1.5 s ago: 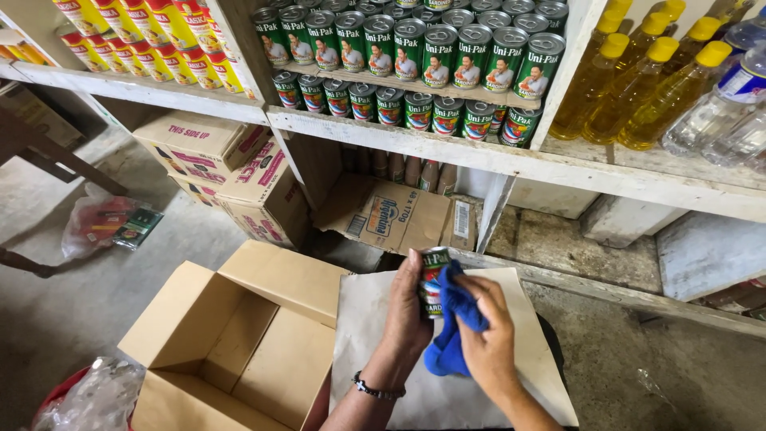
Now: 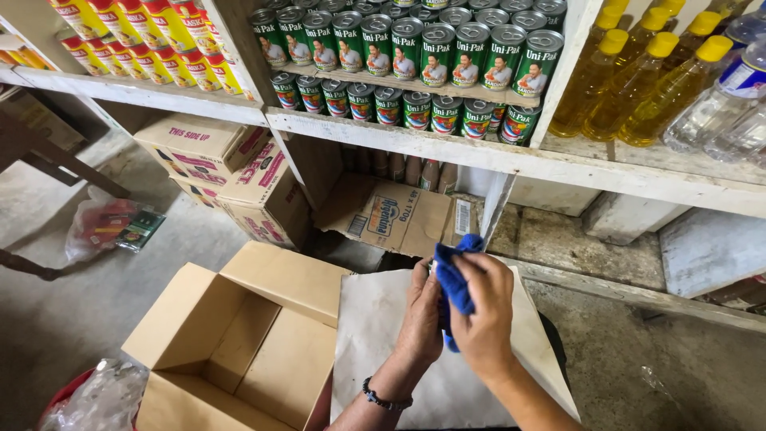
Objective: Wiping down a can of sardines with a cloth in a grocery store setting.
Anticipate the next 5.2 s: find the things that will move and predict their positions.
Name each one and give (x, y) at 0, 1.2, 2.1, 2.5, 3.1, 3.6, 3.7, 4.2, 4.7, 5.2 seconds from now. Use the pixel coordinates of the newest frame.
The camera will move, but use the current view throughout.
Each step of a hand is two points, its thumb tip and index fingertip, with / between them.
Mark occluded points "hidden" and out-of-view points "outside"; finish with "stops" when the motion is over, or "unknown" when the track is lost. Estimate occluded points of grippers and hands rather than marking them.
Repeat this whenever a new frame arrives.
green Uni-Pak sardine can: (440, 299) (438, 286) (427, 281) (435, 277) (456, 270) (438, 269) (439, 270) (461, 275) (453, 269) (453, 271)
blue cloth: (455, 285) (462, 318) (451, 324) (459, 320) (472, 318) (479, 307) (479, 305) (475, 325) (470, 349) (476, 339)
left hand: (440, 271)/(450, 259) (410, 258)/(437, 253) (398, 256)/(422, 257) (409, 253)/(425, 253) (448, 274)/(443, 248) (423, 260)/(437, 257) (427, 261)/(440, 257) (449, 279)/(449, 254) (442, 282)/(432, 244) (441, 277)/(438, 245)
right hand: (444, 282)/(454, 258) (466, 276)/(456, 264) (442, 315)/(448, 290) (449, 308)/(456, 286) (498, 276)/(496, 254) (462, 310)/(485, 261) (459, 310)/(481, 262) (505, 277)/(494, 259) (487, 304)/(480, 283) (486, 303)/(486, 272)

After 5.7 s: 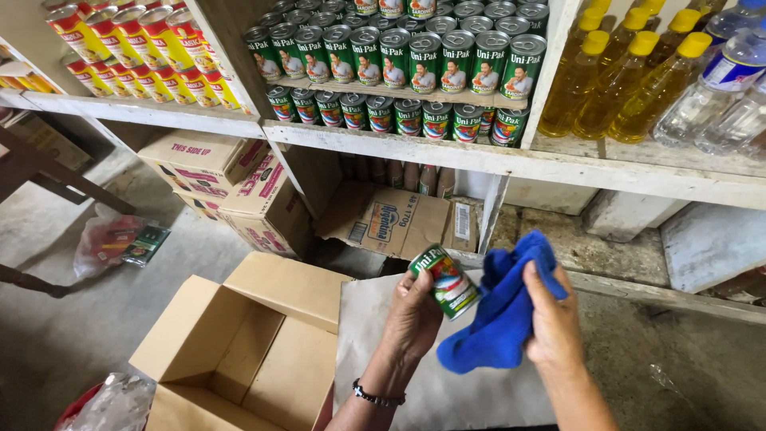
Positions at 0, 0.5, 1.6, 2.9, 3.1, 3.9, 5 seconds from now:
green Uni-Pak sardine can: (444, 281) (452, 298) (444, 310) (444, 309) (442, 306) stops
blue cloth: (503, 306) (532, 300) (463, 304) (464, 299) (466, 297) (486, 291) (454, 295)
left hand: (426, 275)/(441, 261) (481, 324)/(464, 277) (478, 323)/(459, 292) (473, 316)/(457, 289) (473, 315)/(455, 280) (456, 314)/(443, 277) (452, 315)/(436, 275)
right hand: (529, 264)/(525, 256) (544, 283)/(549, 264) (446, 307)/(450, 292) (471, 329)/(450, 297) (475, 325)/(451, 298) (476, 302)/(468, 275) (453, 292)/(450, 267)

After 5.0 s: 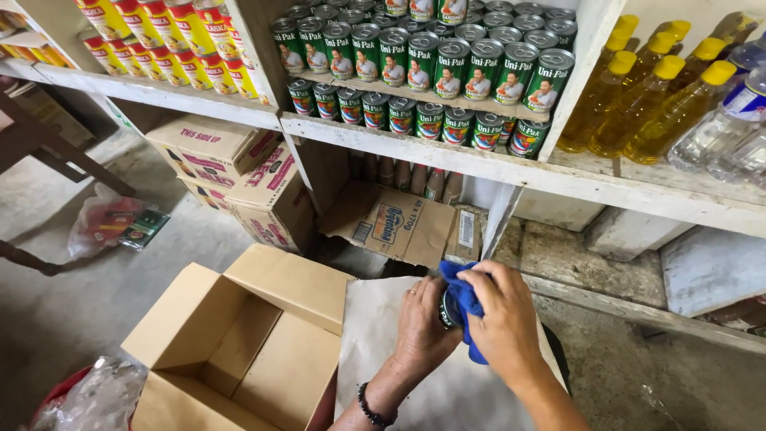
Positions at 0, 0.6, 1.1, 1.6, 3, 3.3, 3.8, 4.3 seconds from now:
green Uni-Pak sardine can: (449, 309) (435, 292) (447, 299) (450, 329) (418, 356) (407, 343) (423, 331) (440, 319)
blue cloth: (466, 303) (494, 357) (474, 308) (474, 357) (466, 384) (481, 368) (427, 345) (461, 338)
left hand: (462, 322)/(450, 281) (436, 281)/(438, 269) (426, 270)/(461, 275) (432, 300)/(461, 306) (392, 329)/(423, 335) (374, 318)/(412, 324) (416, 309)/(431, 302) (430, 304)/(442, 303)
right hand: (464, 300)/(464, 275) (480, 329)/(479, 312) (466, 301)/(470, 275) (476, 319)/(474, 295) (492, 353)/(488, 332) (505, 333)/(493, 317) (410, 360)/(410, 309) (459, 296)/(456, 276)

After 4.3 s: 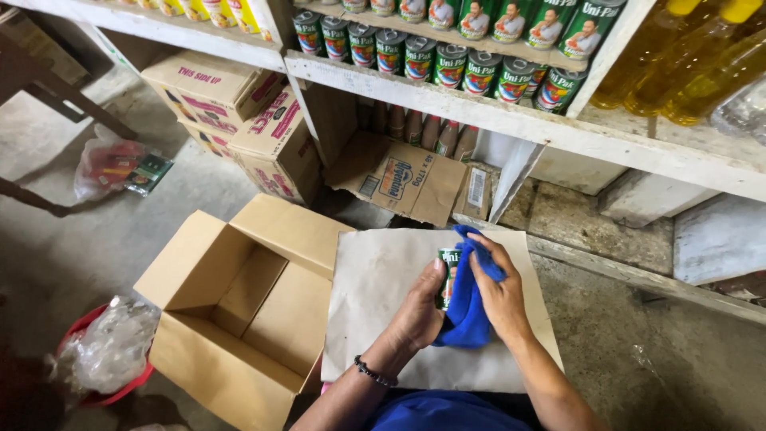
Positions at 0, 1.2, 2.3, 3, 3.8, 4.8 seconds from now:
green Uni-Pak sardine can: (449, 277) (446, 235) (436, 232) (437, 220) (443, 219) (436, 220)
blue cloth: (470, 297) (465, 259) (463, 288) (462, 262) (474, 268) (469, 267)
left hand: (440, 262)/(452, 261) (431, 217)/(456, 209) (407, 204)/(444, 209) (422, 205)/(445, 209) (426, 207)/(442, 202) (423, 202)/(435, 201)
right hand: (471, 255)/(469, 234) (444, 276)/(454, 224) (453, 285)/(460, 243) (448, 278)/(447, 247) (462, 280)/(482, 235) (452, 282)/(446, 251)

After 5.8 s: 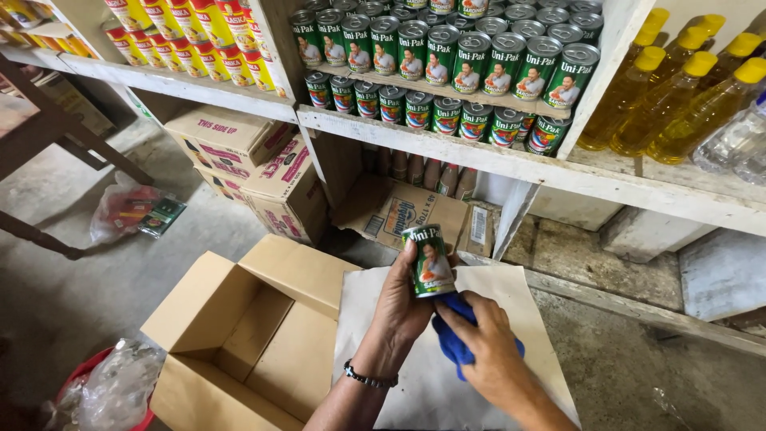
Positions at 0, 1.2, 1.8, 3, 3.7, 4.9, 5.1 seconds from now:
green Uni-Pak sardine can: (429, 261) (450, 289) (449, 285) (454, 305) (448, 296) (434, 279) (441, 276)
blue cloth: (458, 335) (471, 304) (465, 316) (480, 321) (470, 337) (455, 350) (457, 351)
left hand: (412, 246)/(433, 240) (431, 275)/(467, 285) (424, 268)/(457, 278) (467, 327)/(473, 280) (469, 319)/(463, 269) (451, 301)/(432, 258) (465, 297)/(441, 250)
right hand: (447, 348)/(438, 307) (471, 272)/(481, 250) (463, 296)/(470, 266) (469, 299)/(471, 263) (480, 300)/(478, 272) (480, 301)/(450, 288) (475, 299)/(456, 292)

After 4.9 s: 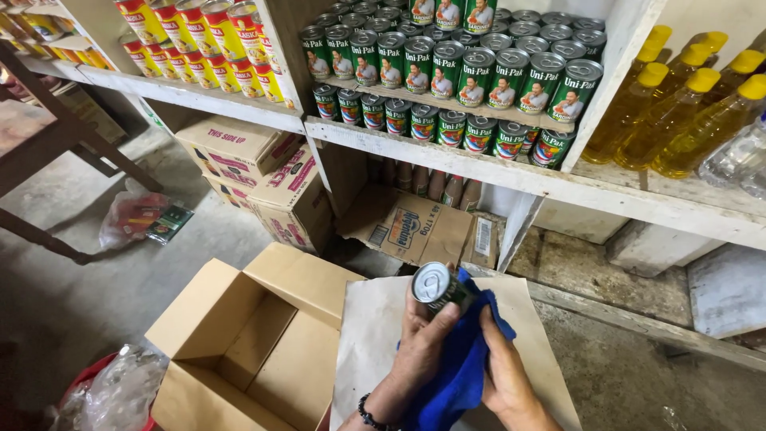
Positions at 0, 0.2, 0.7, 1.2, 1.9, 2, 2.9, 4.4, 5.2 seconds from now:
green Uni-Pak sardine can: (440, 291) (447, 288) (426, 273) (454, 298) (431, 274) (425, 273) (462, 289) (420, 275) (420, 280)
blue cloth: (461, 363) (462, 364) (492, 362) (481, 307) (475, 347) (481, 347) (484, 301) (477, 382) (456, 403)
left hand: (458, 313)/(438, 269) (471, 310)/(448, 262) (391, 260)/(432, 255) (462, 297)/(472, 282) (414, 263)/(430, 261) (407, 260)/(425, 261) (444, 281)/(453, 260) (395, 261)/(428, 255) (394, 261)/(428, 255)
right hand: (486, 314)/(456, 300) (481, 311)/(462, 305) (506, 322)/(488, 320) (469, 298)/(477, 264) (470, 326)/(467, 297) (479, 324)/(474, 300) (479, 275)/(480, 247) (463, 383)/(449, 360) (450, 375)/(442, 349)

